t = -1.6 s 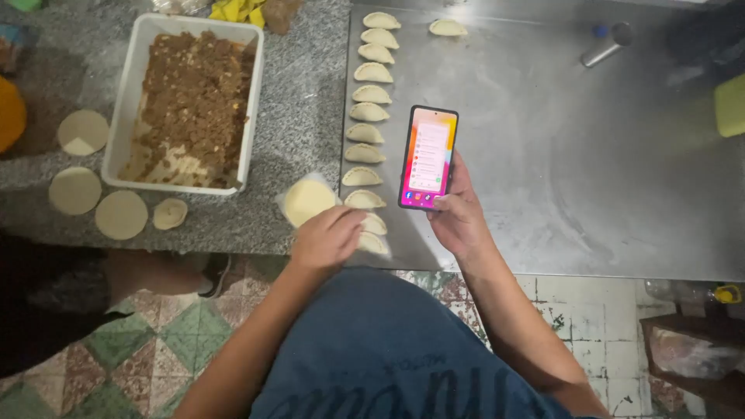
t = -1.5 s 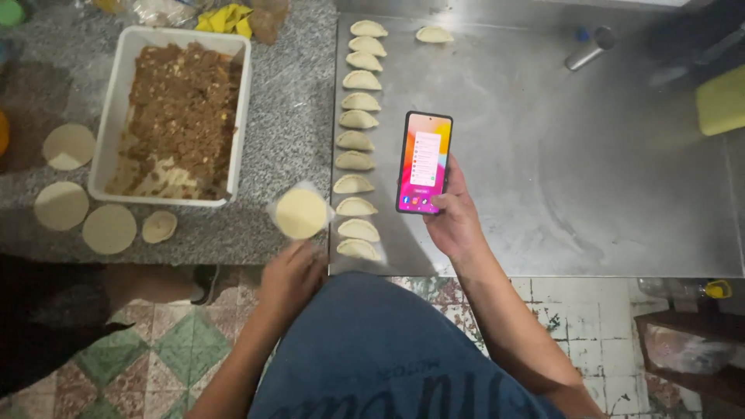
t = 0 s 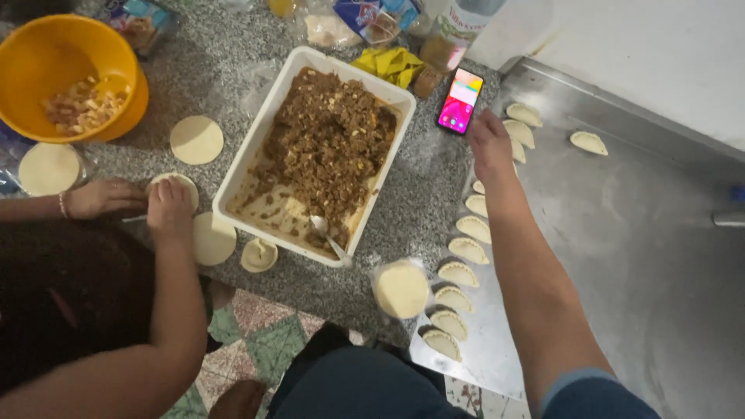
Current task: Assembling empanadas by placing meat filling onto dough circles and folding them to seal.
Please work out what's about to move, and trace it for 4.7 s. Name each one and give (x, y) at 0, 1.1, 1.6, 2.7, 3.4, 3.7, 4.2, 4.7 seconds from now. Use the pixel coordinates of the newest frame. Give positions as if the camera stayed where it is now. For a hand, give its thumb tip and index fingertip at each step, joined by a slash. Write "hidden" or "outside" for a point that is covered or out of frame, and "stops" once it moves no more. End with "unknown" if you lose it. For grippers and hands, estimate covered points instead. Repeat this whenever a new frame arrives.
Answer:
empanada dough circle: (402, 289) (402, 289) (408, 284) (400, 272) stops
right hand: (476, 123)/(483, 114) (526, 395)/(525, 379) (448, 351)/(447, 333) (412, 291)/(406, 290) stops

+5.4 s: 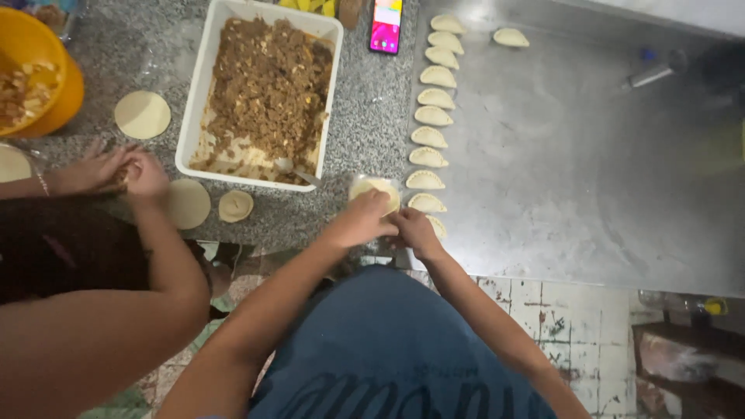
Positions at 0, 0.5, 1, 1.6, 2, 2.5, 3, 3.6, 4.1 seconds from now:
empanada dough circle: (377, 196) (377, 201) (421, 199) (483, 195) (494, 206) (493, 221) (504, 230) (496, 227) (497, 199)
left hand: (397, 225)/(387, 206) (365, 184)/(365, 181) (412, 193)/(409, 179) (475, 197)/(469, 173) (469, 198)/(469, 180) (483, 205)/(491, 182) (495, 212)/(502, 200) (487, 218)/(485, 196) (509, 211)/(506, 207)
right hand: (390, 217)/(391, 222) (384, 218)/(400, 224) (424, 200)/(430, 190) (497, 211)/(519, 178) (503, 214)/(507, 208) (501, 212)/(501, 197) (506, 219)/(502, 202) (496, 222)/(501, 212) (508, 213)/(501, 199)

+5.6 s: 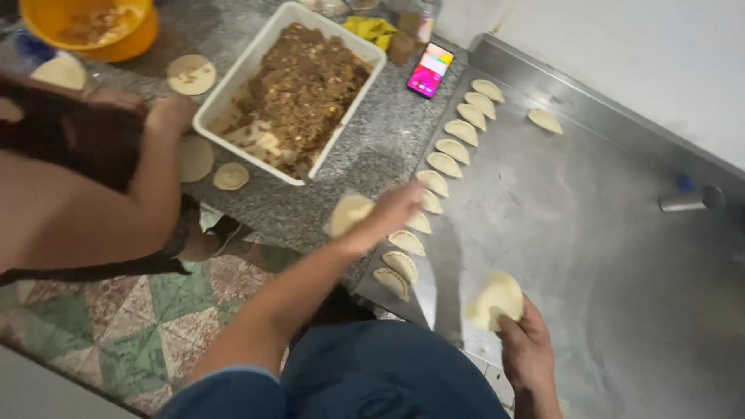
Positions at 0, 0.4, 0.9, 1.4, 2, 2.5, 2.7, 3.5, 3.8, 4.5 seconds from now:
empanada dough circle: (496, 301) (338, 230) (254, 215) (245, 190) (243, 187) (264, 143) (285, 131) (220, 163) (222, 193) (246, 142)
metal spoon: (296, 166) (296, 166) (302, 163) (307, 156) (302, 172) (304, 136) (301, 142) (302, 146) (297, 162) (270, 159)
left hand: (417, 200)/(429, 184) (316, 210)/(341, 202) (227, 205)/(252, 194) (219, 173)/(244, 168) (218, 168)/(243, 165) (231, 129)/(258, 123) (256, 113)/(286, 106) (187, 149)/(218, 137) (188, 181)/(221, 169) (214, 128)/(244, 116)
right hand: (500, 321)/(504, 290) (353, 213)/(357, 191) (304, 165)/(324, 163) (320, 152)/(314, 159) (308, 171)/(306, 170) (311, 149)/(303, 135) (317, 165)/(301, 146) (310, 147)/(303, 142) (300, 171)/(292, 166) (292, 201)/(269, 168)

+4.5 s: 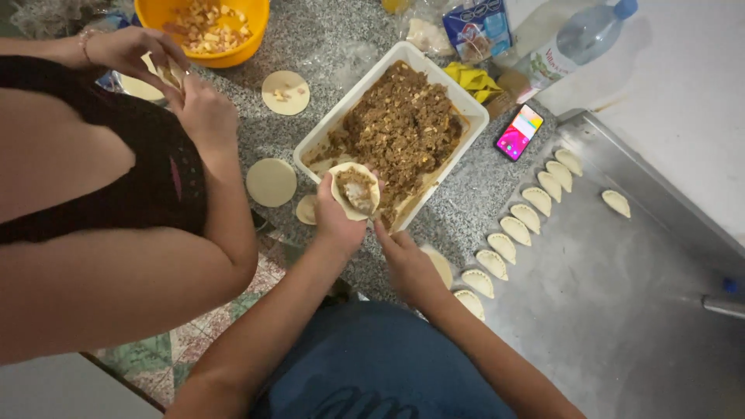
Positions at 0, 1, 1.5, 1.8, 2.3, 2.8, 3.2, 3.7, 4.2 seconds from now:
empanada dough circle: (354, 191) (369, 180) (345, 199) (370, 217) (463, 268) (521, 333) (542, 358) (542, 375) (540, 391)
metal spoon: (367, 206) (378, 196) (409, 193) (404, 198) (413, 206) stops
left hand: (328, 174)/(355, 164) (346, 160)/(372, 153) (319, 179)/(347, 173) (351, 190)/(385, 189) (458, 255)/(457, 244) (523, 328)/(535, 314) (536, 360)/(549, 345) (530, 358)/(538, 360) (540, 377)/(546, 377)
right hand: (389, 258)/(376, 225) (406, 234)/(394, 203) (423, 208)/(414, 203) (417, 212)/(416, 208) (484, 278)/(482, 284) (517, 328)/(520, 322) (535, 355)/(537, 347) (557, 383)/(555, 372) (554, 392)/(556, 389)

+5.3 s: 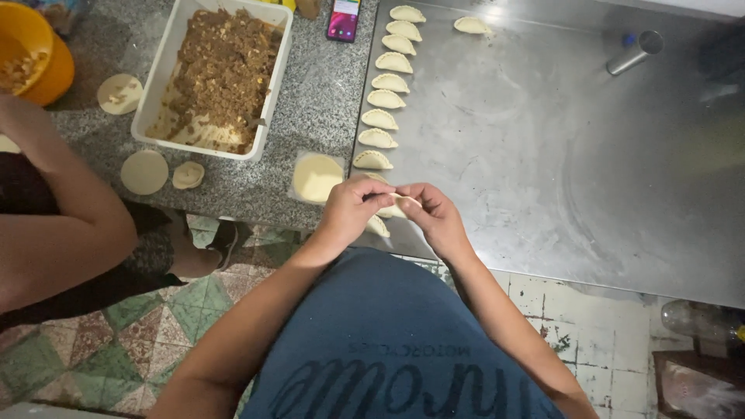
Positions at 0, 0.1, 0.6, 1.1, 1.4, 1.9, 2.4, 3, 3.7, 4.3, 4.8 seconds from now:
empanada dough circle: (392, 206) (394, 206) (393, 207) (388, 210) (388, 216) (393, 218) (391, 222) (385, 216) (338, 212) (301, 219) (288, 214)
left hand: (395, 197)/(394, 188) (395, 197)/(392, 187) (390, 199)/(388, 193) (392, 198)/(389, 190) (391, 202)/(387, 199) (390, 204)/(386, 199) (389, 204)/(385, 201) (388, 203)/(383, 180) (339, 198)/(343, 198) (306, 211)/(311, 203) (287, 189)/(298, 193)
right hand: (403, 198)/(401, 196) (404, 197)/(401, 199) (391, 204)/(390, 192) (391, 199)/(388, 200) (388, 204)/(386, 204) (391, 201)/(391, 201) (389, 208)/(391, 209) (387, 202)/(389, 200) (345, 197)/(350, 189) (302, 199)/(304, 190) (300, 199)/(303, 188)

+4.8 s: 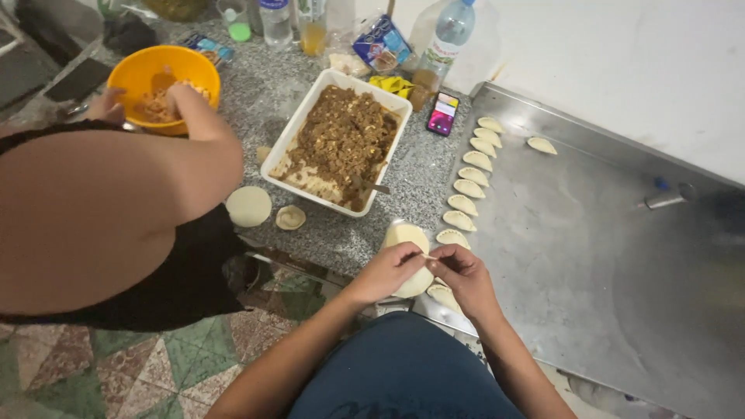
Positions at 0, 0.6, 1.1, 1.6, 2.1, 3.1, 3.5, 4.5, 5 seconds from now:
empanada dough circle: (416, 276) (429, 265) (426, 259) (424, 255) (423, 254) (415, 256) (409, 252) (415, 238) (417, 236)
left hand: (426, 255)/(426, 258) (432, 243)/(435, 243) (428, 238)/(430, 239) (424, 231)/(424, 233) (429, 262)/(417, 236) (421, 270)/(408, 239) (418, 272)/(403, 237) (423, 259)/(406, 229) (428, 256)/(409, 225)
right hand: (429, 265)/(432, 255) (438, 262)/(448, 256) (433, 259)/(444, 255) (430, 258)/(438, 253) (432, 261)/(441, 257) (426, 265)/(435, 258) (417, 267)/(430, 261) (424, 258)/(433, 254) (428, 259)/(435, 256)

